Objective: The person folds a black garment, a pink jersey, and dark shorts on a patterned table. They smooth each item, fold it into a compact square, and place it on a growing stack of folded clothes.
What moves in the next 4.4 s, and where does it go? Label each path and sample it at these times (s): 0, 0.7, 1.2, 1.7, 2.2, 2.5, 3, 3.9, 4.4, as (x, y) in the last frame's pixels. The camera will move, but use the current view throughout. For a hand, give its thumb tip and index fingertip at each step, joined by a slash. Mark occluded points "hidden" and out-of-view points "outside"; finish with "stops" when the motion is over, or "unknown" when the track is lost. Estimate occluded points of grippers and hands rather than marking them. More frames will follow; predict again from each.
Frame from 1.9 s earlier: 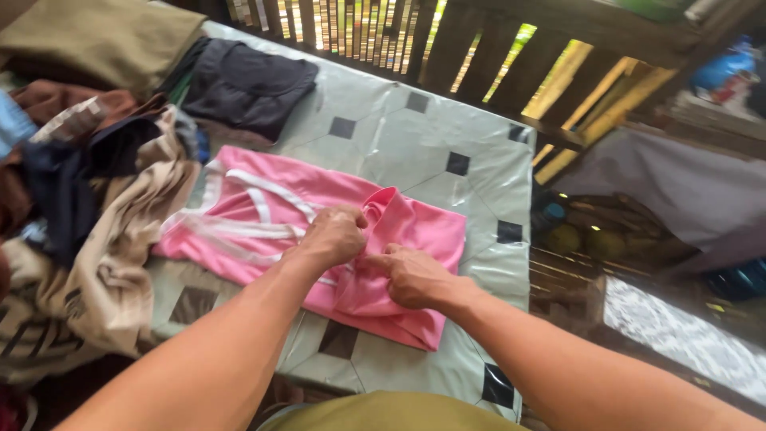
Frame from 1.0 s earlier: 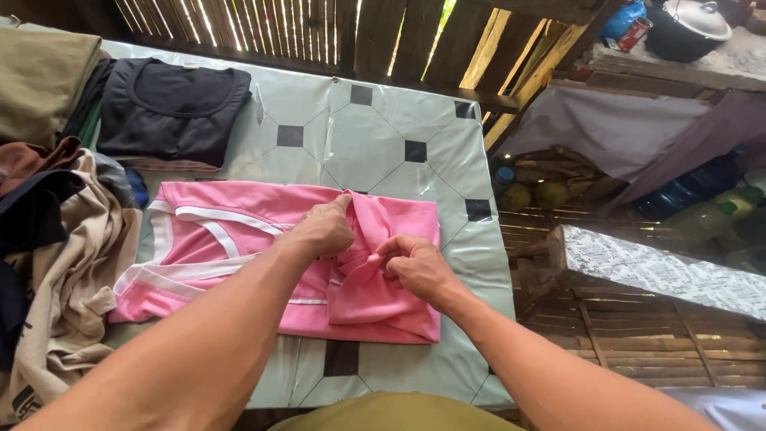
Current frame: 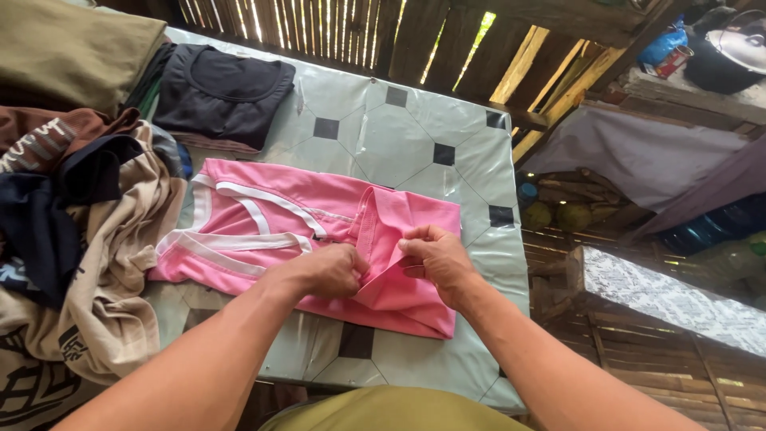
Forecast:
left hand: (350, 283)/(353, 291) (365, 279)/(352, 286) (363, 297)/(360, 306) (358, 284)/(348, 279) (346, 226)/(338, 224) (365, 200)/(346, 193) (361, 190)/(359, 188) (393, 254)/(388, 210) (389, 257)/(374, 216)
right hand: (403, 242)/(405, 234) (420, 265)/(436, 260) (450, 322)/(447, 312) (460, 261)/(468, 268) (445, 207)/(444, 205) (441, 214)/(444, 210) (440, 207)/(439, 202) (385, 254)/(399, 214) (429, 212)/(438, 185)

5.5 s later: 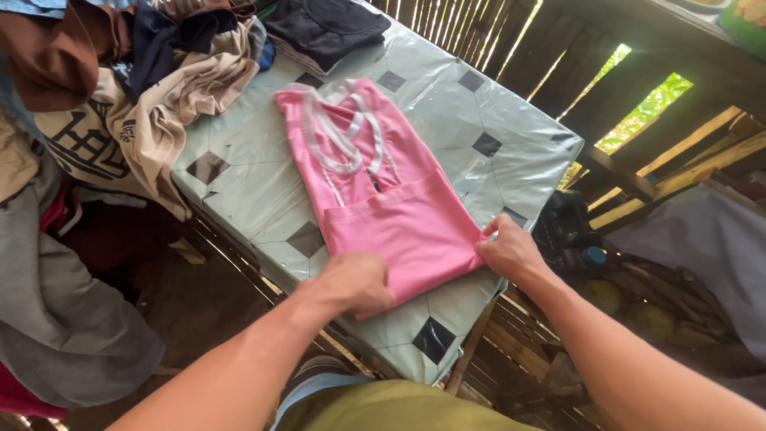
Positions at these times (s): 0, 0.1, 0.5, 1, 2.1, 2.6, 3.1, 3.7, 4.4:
pink jersey with number 69: (381, 198) (386, 202) (389, 198) (386, 199) (390, 194) (387, 195) (400, 198) (414, 205) (403, 173)
left hand: (382, 297)/(376, 288) (368, 268)/(365, 258) (384, 250)/(377, 212) (403, 272)/(381, 222) (388, 300)/(354, 239) (378, 293)/(372, 280) (378, 284)/(368, 279) (355, 189)/(348, 190) (350, 98)/(349, 105)
right hand: (479, 245)/(489, 233) (485, 258)/(490, 250) (432, 244)/(449, 207) (429, 238)/(446, 205) (468, 261)/(496, 229) (443, 302)/(441, 267) (500, 277)/(487, 271) (510, 197)/(508, 202) (458, 106)/(447, 119)

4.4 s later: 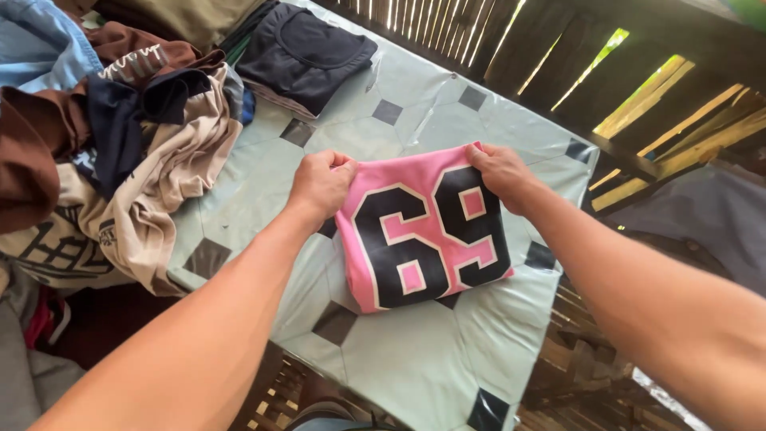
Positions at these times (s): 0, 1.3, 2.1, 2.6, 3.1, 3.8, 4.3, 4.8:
pink jersey with number 69: (425, 230) (409, 228) (416, 252) (416, 259) (413, 256) (409, 260) (410, 255) (403, 261)
left hand: (356, 162)/(354, 168) (359, 252)/(331, 248) (365, 311)/(336, 271) (355, 329)/(353, 321) (353, 322)/(340, 314) (412, 288)/(386, 244) (412, 257)/(388, 229) (379, 244)/(360, 210)
right hand: (470, 146)/(459, 160) (491, 239)/(500, 230) (496, 295)/(498, 279) (496, 299)/(499, 287) (495, 299)/(500, 283) (416, 304)/(405, 258) (463, 222)/(480, 189) (425, 265)/(427, 230)

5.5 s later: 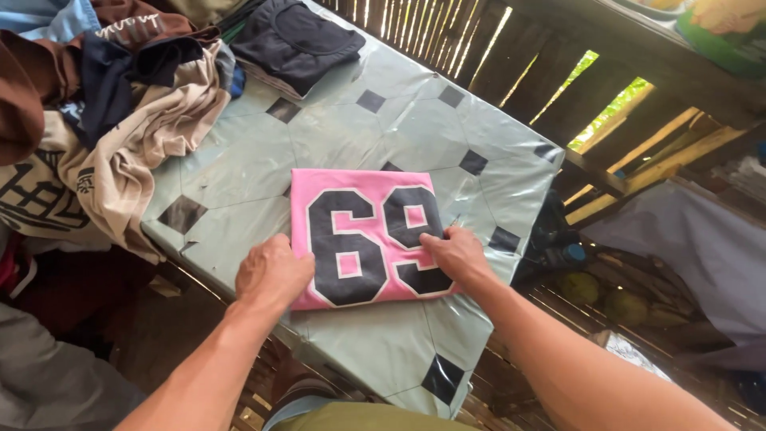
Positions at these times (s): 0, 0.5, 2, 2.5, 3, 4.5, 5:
pink jersey with number 69: (371, 237) (377, 250) (313, 191) (310, 193) (272, 202) outside (285, 7)
left hand: (307, 255)/(288, 250) (334, 274)/(309, 264) (275, 187)/(274, 193) (270, 188)/(275, 195) (230, 193)/(235, 201) outside (257, 13)/(267, 11)
right hand: (426, 236)/(440, 244) (423, 243)/(432, 257) (369, 251)/(372, 255) (388, 232)/(374, 245) (359, 248)/(349, 257) (360, 28)/(359, 32) (348, 53)/(350, 54)

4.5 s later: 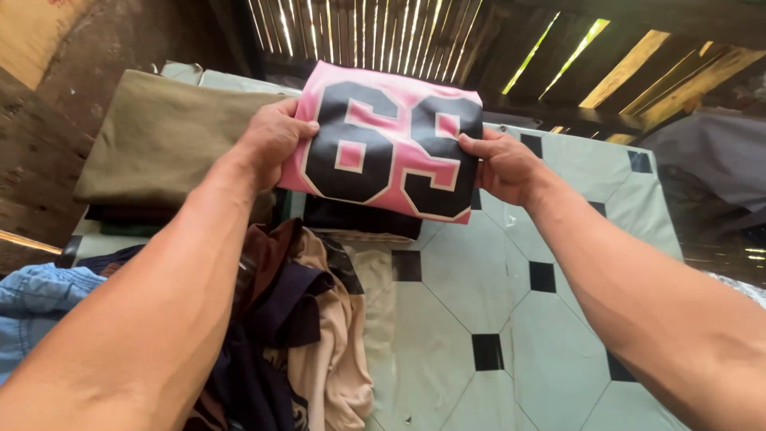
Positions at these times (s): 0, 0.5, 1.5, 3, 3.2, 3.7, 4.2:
pink jersey with number 69: (387, 144) (379, 158) (378, 150) (374, 158) stops
dark navy shorts: (269, 329) (269, 329) (269, 329) (269, 329) (288, 303) (276, 291) (363, 267)
left hand: (316, 127)/(330, 112) (305, 158)/(308, 146) (330, 200)/(325, 183) (292, 350)/(285, 327) (345, 351)/(330, 326) (289, 308)/(273, 294) (325, 307)/(326, 295)
right hand: (462, 137)/(447, 135) (436, 159)/(428, 153) (375, 228)/(380, 190) (346, 309)/(345, 321) (340, 282)/(334, 289) (432, 157)/(388, 175) (522, 210)/(489, 214)

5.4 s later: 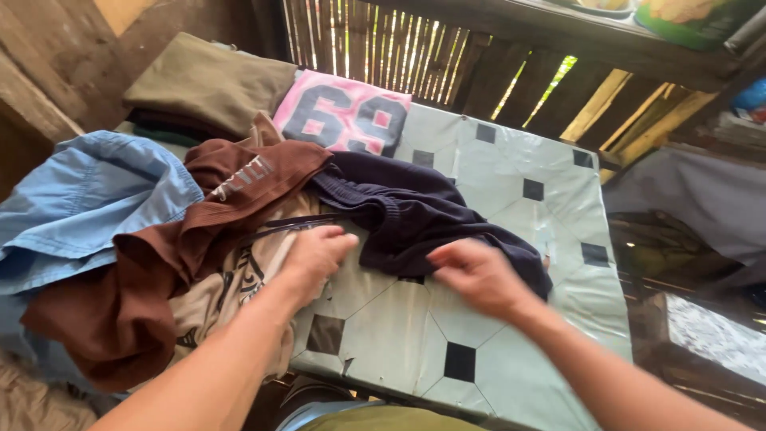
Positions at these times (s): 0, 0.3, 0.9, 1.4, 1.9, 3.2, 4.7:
dark navy shorts: (419, 215) (422, 222) (422, 231) (457, 271) (469, 279) (489, 252) (489, 308)
left hand: (356, 241)/(344, 233) (398, 284)/(392, 266) (386, 229)/(383, 223) (367, 330)/(376, 296) (394, 322)/(391, 307) (391, 298)/(391, 265) (398, 286)/(390, 271)
right hand: (439, 272)/(432, 257) (396, 297)/(418, 254) (421, 332)/(415, 313) (541, 360)/(541, 346) (550, 358)/(550, 365) (568, 358)/(586, 321) (499, 364)/(502, 345)

